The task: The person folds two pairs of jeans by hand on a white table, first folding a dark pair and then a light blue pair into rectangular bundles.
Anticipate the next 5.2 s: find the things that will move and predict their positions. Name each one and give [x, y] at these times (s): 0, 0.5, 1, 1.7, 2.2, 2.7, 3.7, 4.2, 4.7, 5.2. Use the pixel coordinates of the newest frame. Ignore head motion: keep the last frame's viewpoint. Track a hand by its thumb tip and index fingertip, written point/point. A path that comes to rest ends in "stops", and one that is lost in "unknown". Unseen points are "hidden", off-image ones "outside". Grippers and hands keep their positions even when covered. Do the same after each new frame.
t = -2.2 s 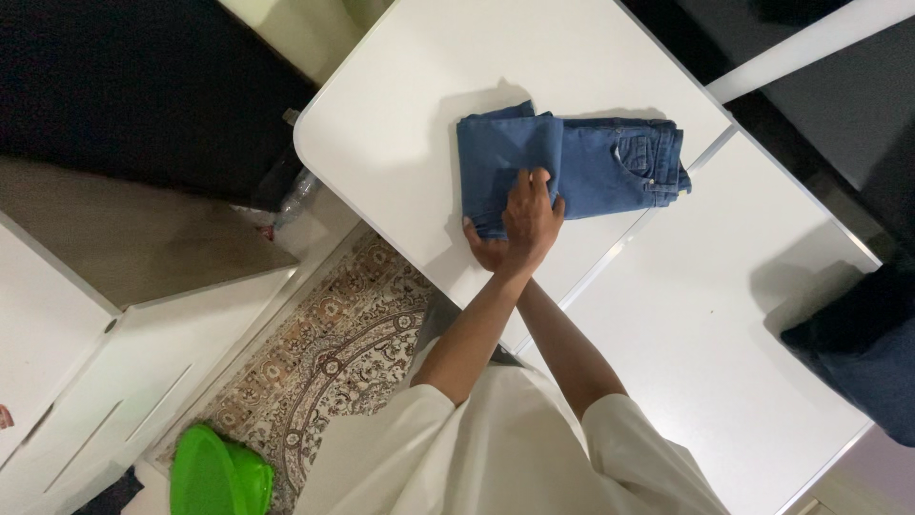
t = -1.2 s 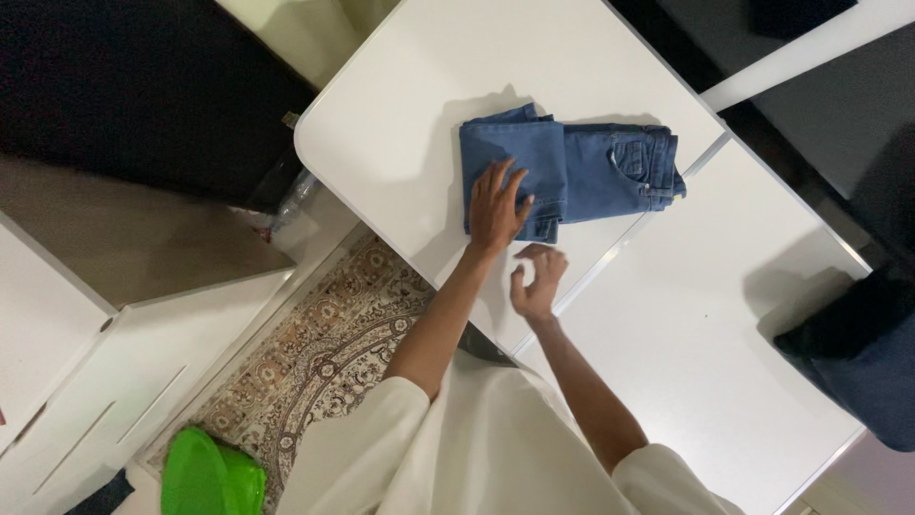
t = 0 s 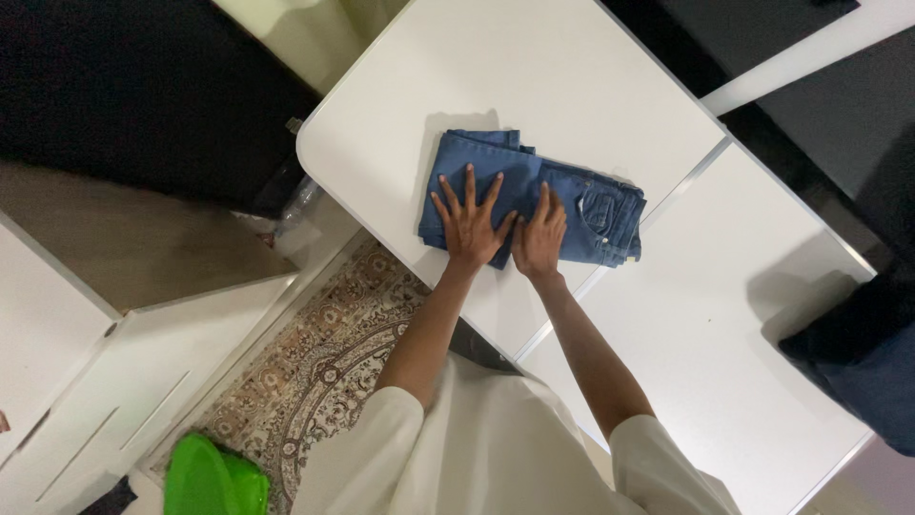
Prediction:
light blue jeans: [526, 202] [522, 206] [524, 208] [520, 204] [524, 202] [555, 202] [577, 223] [565, 235] [562, 241] [555, 240]
left hand: [517, 216]/[499, 174] [503, 224]/[471, 178] [463, 211]/[409, 184] [457, 194]/[440, 192] [503, 198]/[483, 191] [612, 216]/[598, 188] [590, 234]/[580, 197] [592, 260]/[576, 205] [557, 251]/[555, 209] [538, 239]/[505, 202]
right hand: [524, 218]/[545, 187] [506, 198]/[525, 160] [509, 224]/[532, 193] [511, 229]/[518, 198] [504, 248]/[503, 204] [510, 262]/[521, 236] [614, 260]/[619, 234] [597, 230]/[604, 203] [597, 240]/[600, 215] [575, 255]/[599, 228]

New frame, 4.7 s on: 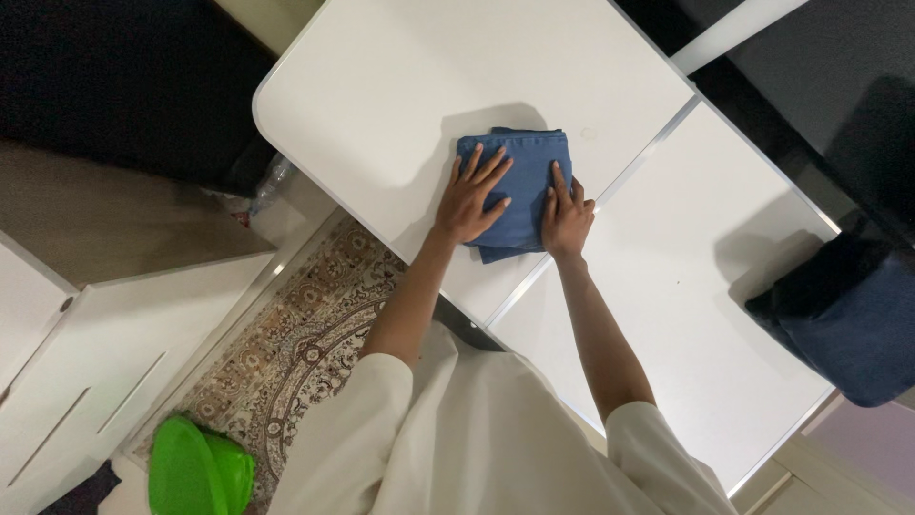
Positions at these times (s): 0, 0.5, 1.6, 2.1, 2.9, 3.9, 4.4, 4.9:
light blue jeans: [518, 193] [511, 192] [496, 225] [495, 218] [492, 212] [681, 327] outside outside
left hand: [512, 203]/[509, 159] [493, 191]/[458, 154] [488, 238]/[475, 200] [494, 225]/[477, 183] [482, 203]/[455, 193] [680, 301]/[652, 253] outside outside
right hand: [553, 191]/[555, 165] [531, 208]/[555, 179] [519, 234]/[533, 196] [500, 213]/[526, 178] [514, 223]/[552, 235] [709, 361]/[697, 358] outside outside

